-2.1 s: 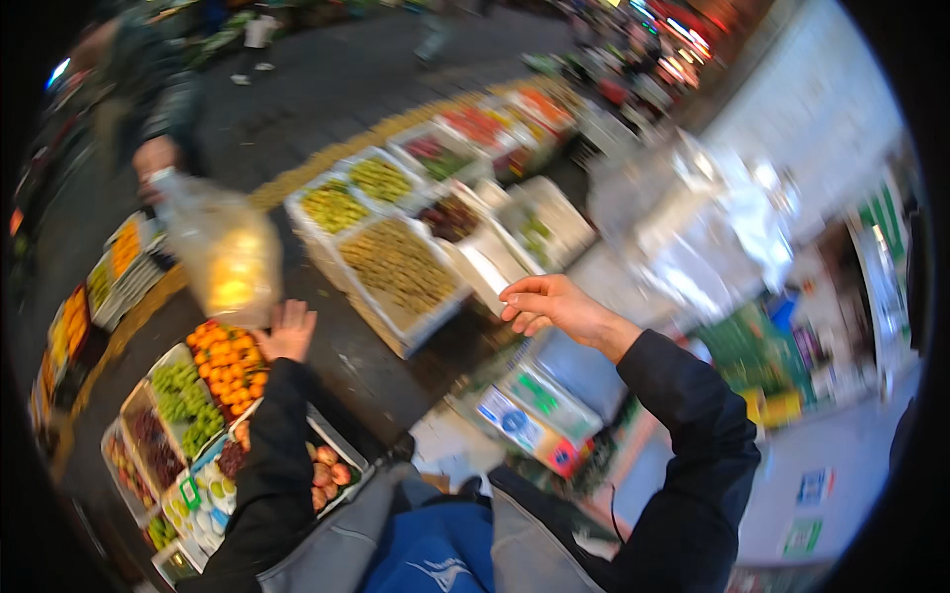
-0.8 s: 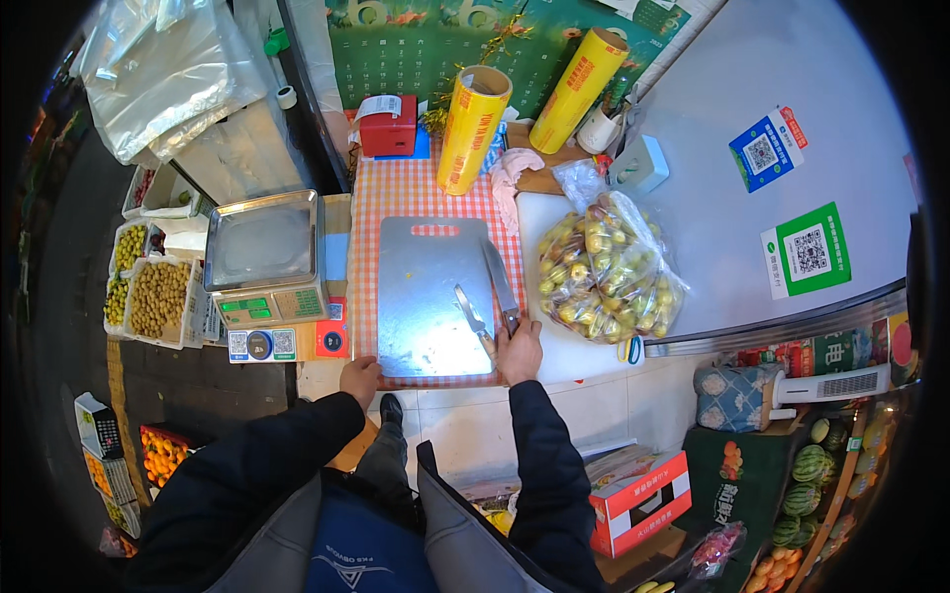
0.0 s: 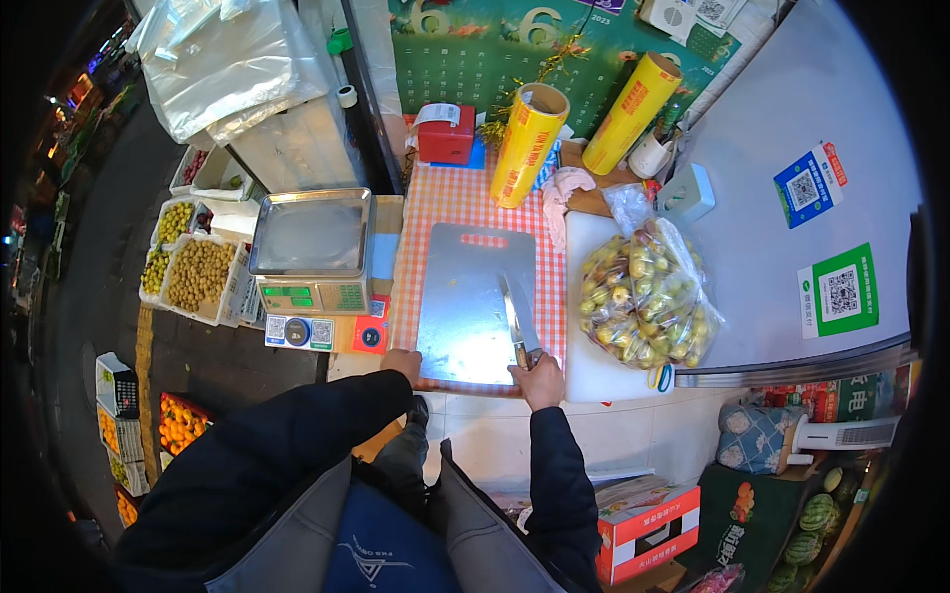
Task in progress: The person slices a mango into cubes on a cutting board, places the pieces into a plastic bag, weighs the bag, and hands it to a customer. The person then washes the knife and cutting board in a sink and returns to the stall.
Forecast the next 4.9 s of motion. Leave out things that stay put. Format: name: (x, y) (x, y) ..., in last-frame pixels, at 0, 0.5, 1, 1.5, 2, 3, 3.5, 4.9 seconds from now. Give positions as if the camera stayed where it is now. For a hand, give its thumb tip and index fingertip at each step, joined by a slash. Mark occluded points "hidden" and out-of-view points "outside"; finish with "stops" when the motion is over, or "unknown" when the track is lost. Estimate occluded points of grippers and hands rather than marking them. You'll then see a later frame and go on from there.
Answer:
steel cutting board: (477, 304) (478, 306) (452, 301) (181, 266) (132, 200) (235, 119) (260, 133) (282, 145)
large knife with dark brown handle: (520, 326) (548, 334) (524, 341) (225, 256) (205, 140) (300, 108) (303, 127) (308, 132)
small knife with light wooden handle: (515, 335) (533, 370) (488, 386) (201, 295) (198, 167) (293, 113) (294, 128) hidden
left hand: (412, 358)/(413, 362) (423, 358)/(421, 363) (404, 343)/(407, 346) (165, 312)/(180, 315) (120, 239)/(132, 241) (221, 131)/(227, 137) (253, 139)/(254, 151) (271, 159)/(272, 169)
right hand: (514, 365)/(533, 365) (528, 354)/(529, 357) (488, 375)/(493, 374) (213, 301)/(216, 299) (196, 174)/(202, 174) (295, 123)/(304, 124) (296, 140)/(299, 145) (298, 145)/(303, 151)

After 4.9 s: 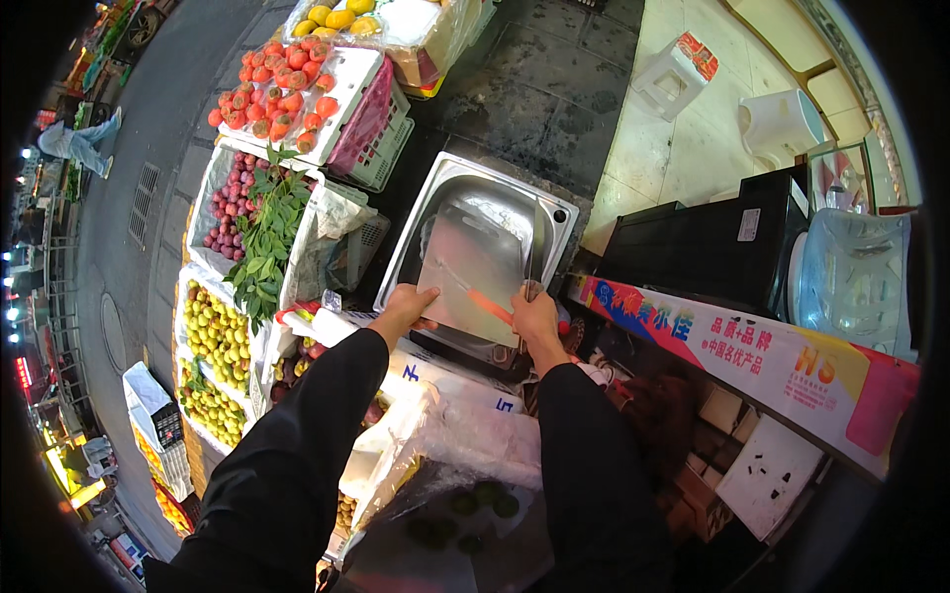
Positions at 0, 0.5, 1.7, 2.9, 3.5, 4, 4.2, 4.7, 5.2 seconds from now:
steel cutting board: (472, 276) (464, 264) (460, 259) (421, 242) (426, 245) (415, 249) (417, 250) (414, 247) (404, 241)
large knife with dark brown handle: (536, 255) (510, 260) (504, 267) (510, 261) (482, 260) (463, 251) (470, 234) (481, 287) (475, 254)
small knife with light wooden handle: hidden (506, 279) (503, 287) hidden (478, 275) (464, 279) (451, 251) (463, 266) (472, 278)
orange water hose: (493, 308) (478, 327) (485, 331) (467, 322) (404, 312) stops
left hand: (432, 283)/(431, 300) (431, 277)/(428, 295) (433, 267)/(419, 287) (388, 263)/(386, 291) (391, 267)/(386, 293) (389, 268)/(390, 297) (391, 270)/(388, 293) (398, 280)/(393, 301) (394, 278)/(391, 298)
right hand: (514, 294)/(518, 307) (502, 301)/(503, 311) (504, 314)/(512, 312) (504, 308)/(515, 308) (480, 303)/(481, 302) (459, 295)/(463, 293) (458, 291)/(471, 285) (477, 326)/(488, 320) (465, 295)/(473, 296)

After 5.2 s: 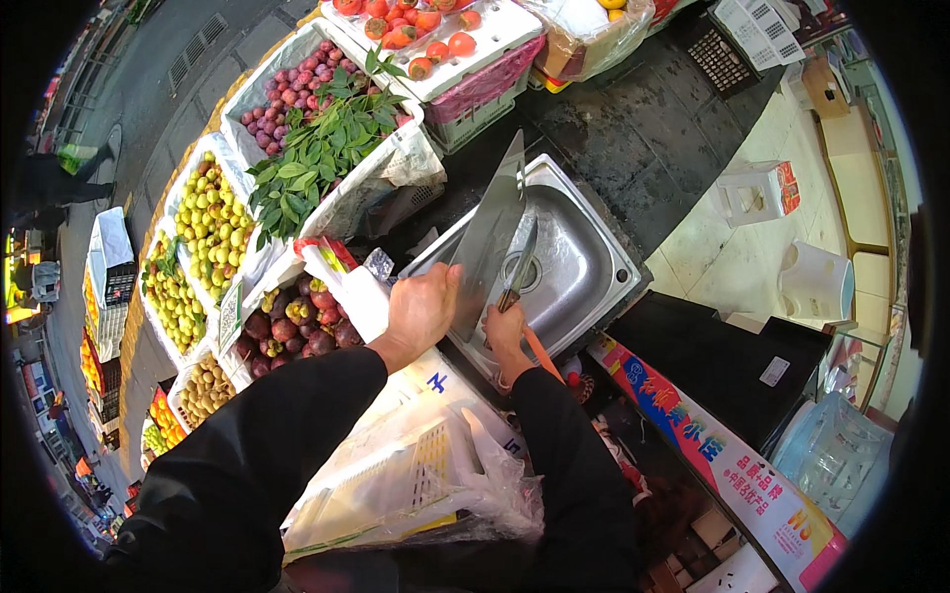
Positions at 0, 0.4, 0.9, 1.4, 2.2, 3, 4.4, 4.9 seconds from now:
steel cutting board: (488, 234) (493, 239) (491, 241) (493, 244) (491, 250) (493, 249) (491, 263) (498, 283)
large knife with dark brown handle: (521, 267) (507, 282) (516, 281) (507, 283) (500, 303) (518, 282) (550, 314) (595, 298)
orange water hose: (542, 356) (542, 356) (542, 356) (542, 356) (542, 356) (542, 356) (545, 381) (566, 358)
right hand: (492, 303)/(498, 307) (484, 314)/(489, 315) (484, 318)/(499, 314) (484, 322)/(493, 317) (488, 315)/(484, 325) (491, 325)/(513, 316) (509, 348)/(527, 366) (546, 329)/(543, 344)

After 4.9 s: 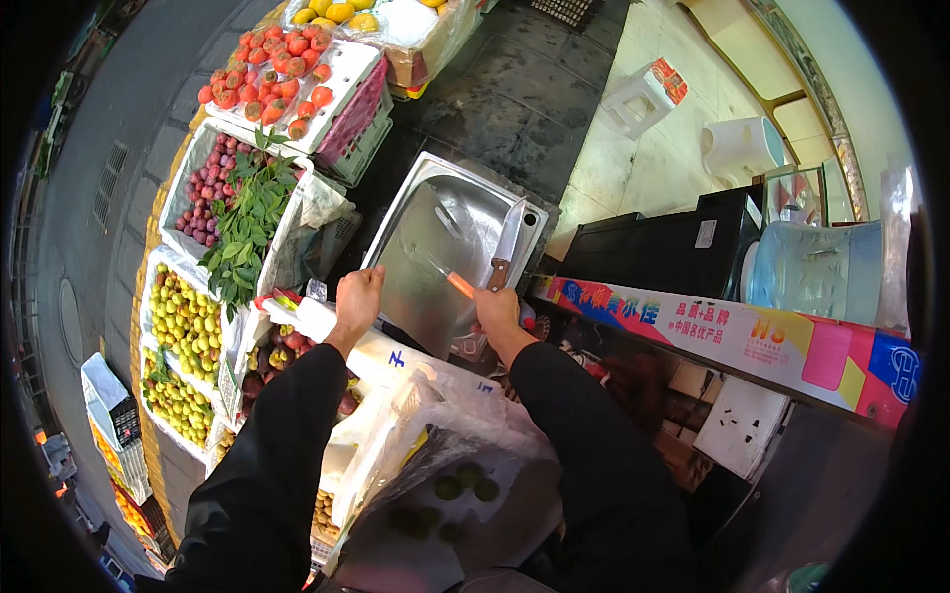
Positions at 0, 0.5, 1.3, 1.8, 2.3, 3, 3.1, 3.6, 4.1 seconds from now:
steel cutting board: (419, 267) (422, 269) (419, 268) (418, 262) (417, 262) (323, 232) (312, 228) (278, 273) (158, 369)
large knife with dark brown handle: (506, 246) (533, 242) (524, 246) (477, 261) (488, 249) (491, 291) (507, 263) (556, 213) (477, 398)
orange water hose: (463, 286) (483, 268) (489, 281) (446, 310) (464, 311) (494, 338) (494, 338) (494, 338) hidden
left hand: (381, 265)/(374, 288) (382, 266)/(372, 287) (381, 266)/(374, 286) (379, 261)/(373, 282) (380, 259)/(373, 278) (250, 262)/(270, 278) (235, 271)/(258, 284) (178, 311)/(214, 331) (92, 382)/(126, 397)
right hand: (476, 287)/(482, 301) (485, 267)/(495, 284) (482, 276)/(511, 293) (460, 307)/(466, 319) (477, 304)/(481, 314) (504, 337)/(508, 327) (518, 336)/(524, 329) (527, 309)/(517, 300) (459, 413)/(450, 406)

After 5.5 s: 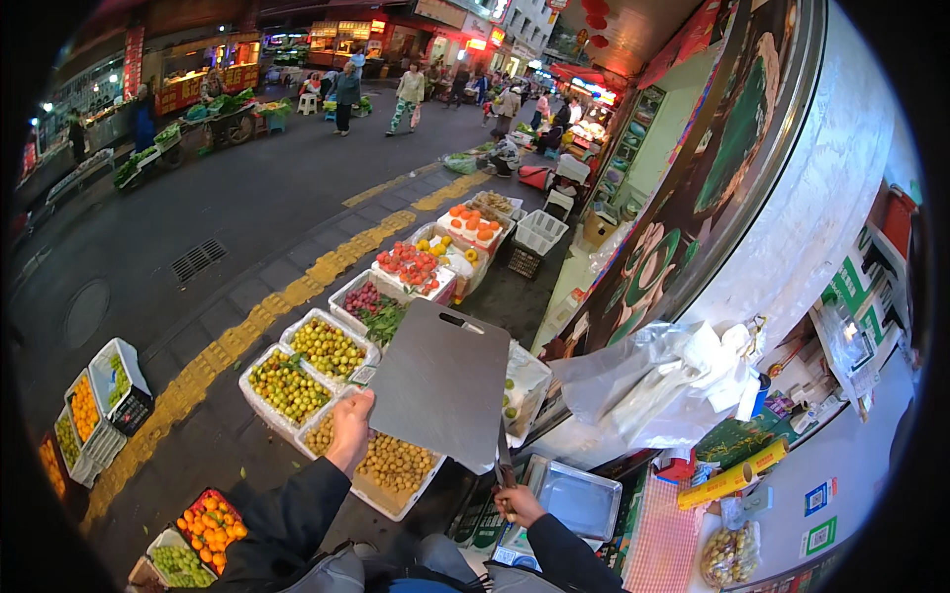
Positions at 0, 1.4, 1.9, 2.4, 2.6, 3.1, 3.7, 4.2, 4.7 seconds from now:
large knife with dark brown handle: (503, 457) outside outside outside outside outside outside stops
small knife with light wooden handle: (499, 479) outside outside outside outside outside outside stops
right hand: (495, 495)/(495, 493) outside outside outside outside outside outside stops

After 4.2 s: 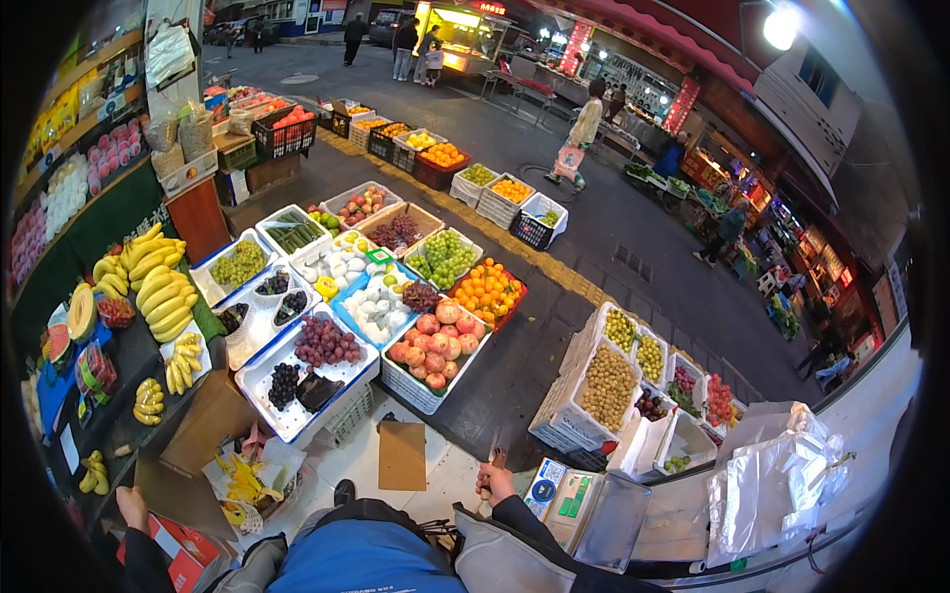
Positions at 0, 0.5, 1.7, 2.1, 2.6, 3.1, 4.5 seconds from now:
steel cutting board: (183, 495) (189, 502) (503, 515) outside outside (520, 586) outside
large knife with dark brown handle: (500, 452) (492, 451) outside outside hidden hidden hidden
small knife with light wooden handle: (491, 460) (485, 461) outside outside hidden hidden hidden
left hand: (131, 489)/(129, 491) (140, 484)/(140, 493) (484, 453)/(466, 461) (503, 546)/(486, 551) (522, 553)/(496, 554) (511, 541)/(486, 544) (535, 558)/(512, 561)
right hand: (480, 466)/(480, 467) (477, 460)/(479, 463) outside outside unknown

